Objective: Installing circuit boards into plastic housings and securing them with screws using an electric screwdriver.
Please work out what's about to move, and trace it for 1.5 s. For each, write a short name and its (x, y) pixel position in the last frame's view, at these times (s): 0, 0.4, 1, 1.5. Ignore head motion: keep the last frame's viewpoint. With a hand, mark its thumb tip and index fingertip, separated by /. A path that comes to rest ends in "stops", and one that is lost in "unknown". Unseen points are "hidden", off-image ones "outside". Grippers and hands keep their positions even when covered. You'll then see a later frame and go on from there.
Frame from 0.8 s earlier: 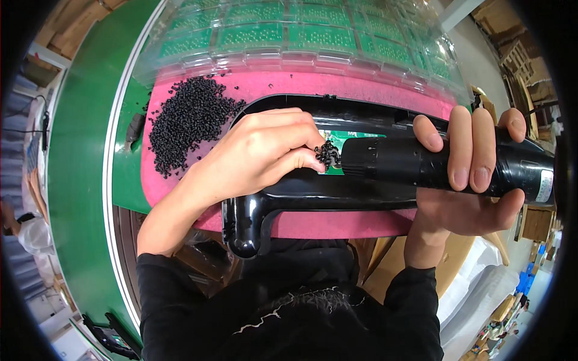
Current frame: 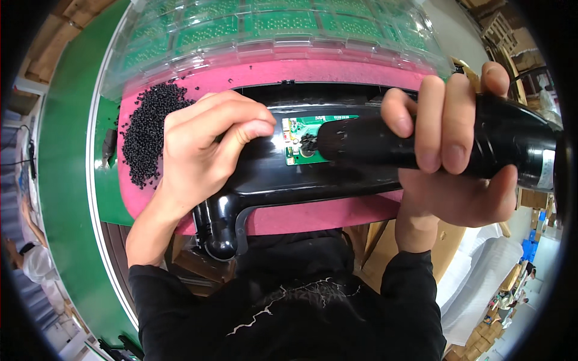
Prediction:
black electric screwdriver: (438, 143) (452, 104) (444, 100) (437, 88)
left hand: (268, 121)/(265, 118) (280, 155)/(271, 144) (286, 168)/(275, 158) (287, 165)/(277, 158)
right hand: (510, 222)/(505, 77) (498, 92)/(443, 53) (491, 92)/(439, 53) (461, 67)/(416, 51)

